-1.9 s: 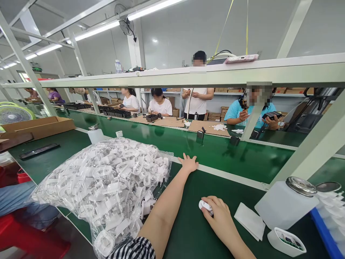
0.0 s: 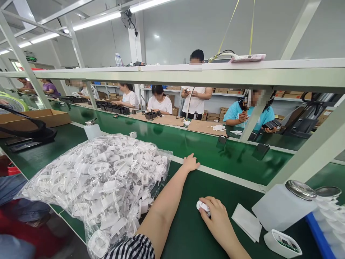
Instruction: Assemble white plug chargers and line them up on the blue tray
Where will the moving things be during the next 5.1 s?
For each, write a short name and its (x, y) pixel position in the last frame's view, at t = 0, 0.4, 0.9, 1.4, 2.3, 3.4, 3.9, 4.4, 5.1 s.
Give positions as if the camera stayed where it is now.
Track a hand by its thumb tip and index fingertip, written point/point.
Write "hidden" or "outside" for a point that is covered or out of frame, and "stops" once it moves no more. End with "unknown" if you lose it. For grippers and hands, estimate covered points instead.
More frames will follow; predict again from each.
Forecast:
white two-pin plug cap: (203, 206) (203, 207) (203, 207) (203, 207) (202, 208) (202, 208) (202, 206) (207, 200) (215, 201)
white charger body: (133, 135) (133, 135) (133, 135) (133, 135) (133, 135) (133, 135) (179, 149) (196, 164) (223, 248)
left hand: (200, 163)/(197, 159) (204, 163)/(197, 158) (191, 155)/(179, 151) (187, 156)/(177, 153) (187, 157)/(182, 154) (187, 156)/(182, 155) (183, 155)/(181, 151) (190, 161)/(188, 151) (207, 211)/(209, 196)
right hand: (202, 206)/(198, 201) (201, 206)/(198, 201) (202, 206)/(198, 201) (202, 207)/(198, 201) (203, 209)/(199, 202) (202, 209)/(198, 202) (203, 207)/(198, 201) (207, 201)/(203, 192) (215, 203)/(212, 197)

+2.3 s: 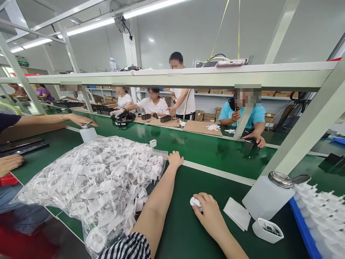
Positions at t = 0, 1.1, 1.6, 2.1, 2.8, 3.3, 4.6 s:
white two-pin plug cap: (195, 203) (196, 203) (195, 201) (199, 195) (206, 195) (201, 193) (202, 193)
white charger body: (153, 143) (153, 143) (172, 148) (184, 156) (200, 201) (198, 202) (198, 204)
left hand: (182, 157)/(177, 153) (182, 156)/(177, 154) (178, 154)/(177, 151) (184, 160)/(183, 150) (199, 205)/(202, 191) (199, 203)/(201, 190) (197, 192)/(200, 193)
right hand: (196, 204)/(192, 198) (195, 204)/(192, 197) (196, 202)/(192, 196) (200, 196)/(196, 188) (205, 196)/(203, 191) (201, 195)/(199, 190) (204, 198)/(202, 197)

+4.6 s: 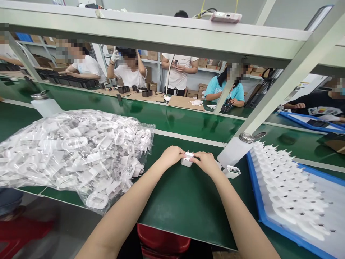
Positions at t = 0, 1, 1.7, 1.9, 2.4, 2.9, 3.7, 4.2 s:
white two-pin plug cap: (189, 155) (185, 157) (181, 142) (202, 112) (215, 98) (208, 105) (206, 109) (205, 110)
white charger body: (187, 162) (186, 168) (185, 156) (208, 133) (220, 118) (208, 124) (208, 127) (209, 128)
left hand: (185, 154)/(187, 155) (187, 166)/(188, 160) (188, 168)/(178, 145) (219, 152)/(201, 113) (231, 139)/(220, 100) (191, 121)/(202, 111) (200, 125)/(206, 116) (200, 123)/(206, 118)
right hand: (191, 158)/(189, 157) (188, 166)/(188, 158) (202, 141)/(191, 142) (235, 112)/(210, 116) (259, 109)/(229, 107) (244, 122)/(216, 113) (238, 121)/(214, 120) (233, 121)/(212, 123)

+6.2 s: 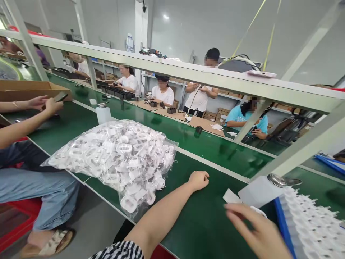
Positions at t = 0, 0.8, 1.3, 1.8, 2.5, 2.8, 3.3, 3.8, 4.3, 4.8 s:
white two-pin plug cap: hidden (185, 172) (213, 179) (215, 179) (217, 179) (214, 181) (209, 181) (211, 181) (211, 181) (222, 182)
right hand: (216, 207)/(213, 204) (183, 172)/(184, 170) (214, 179)/(214, 179) (215, 180)/(216, 180) (219, 177)/(216, 178) (217, 178)/(216, 178) (209, 183)/(208, 177) (210, 184)/(209, 177) (209, 183)/(209, 176) (225, 177)/(222, 178)

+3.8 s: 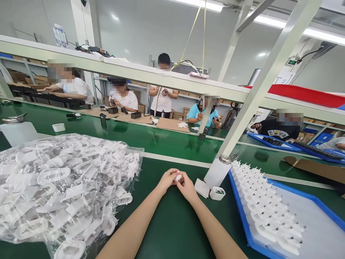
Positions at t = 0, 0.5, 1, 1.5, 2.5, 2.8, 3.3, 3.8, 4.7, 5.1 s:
white two-pin plug cap: (178, 178) (178, 177) (187, 175) (180, 171) (179, 173) (177, 174) (176, 173) (174, 178) (174, 176) (179, 171)
left hand: (178, 173)/(179, 171) (178, 172)/(180, 170) (163, 163)/(159, 156) (160, 147)/(150, 141) (156, 150)/(152, 147) (154, 147)/(153, 146) (148, 142)/(141, 138) (146, 144)/(134, 141) (154, 148)/(146, 144) (148, 144)/(144, 142)
right hand: (177, 181)/(176, 174) (176, 181)/(176, 173) (188, 170)/(186, 171) (183, 170)/(180, 169) (182, 172)/(182, 172) (178, 173)/(181, 175) (176, 177)/(175, 172) (175, 176)/(176, 178) (175, 174)/(175, 176) (182, 167)/(181, 173)

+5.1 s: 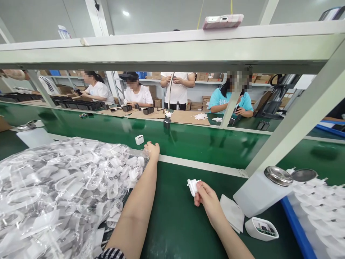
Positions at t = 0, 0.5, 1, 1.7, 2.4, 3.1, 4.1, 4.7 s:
white two-pin plug cap: (192, 187) (195, 187) (190, 190) (195, 195) (191, 197) stops
white charger body: (139, 140) (145, 140) (153, 140) (189, 230) (182, 240) (188, 227) (183, 247) outside
left hand: (155, 144)/(151, 142) (149, 144)/(140, 139) (156, 141)/(151, 139) (193, 211)/(192, 189) (188, 203)/(190, 190) (190, 203)/(189, 198) (185, 207)/(184, 209) (189, 206)/(190, 198)
right hand: (197, 182)/(196, 191) (199, 181)/(199, 191) (192, 186)/(192, 191) (198, 195)/(197, 191) (195, 204)/(192, 194) (195, 204)/(195, 205) (195, 207)/(195, 205) (187, 230)/(194, 193)

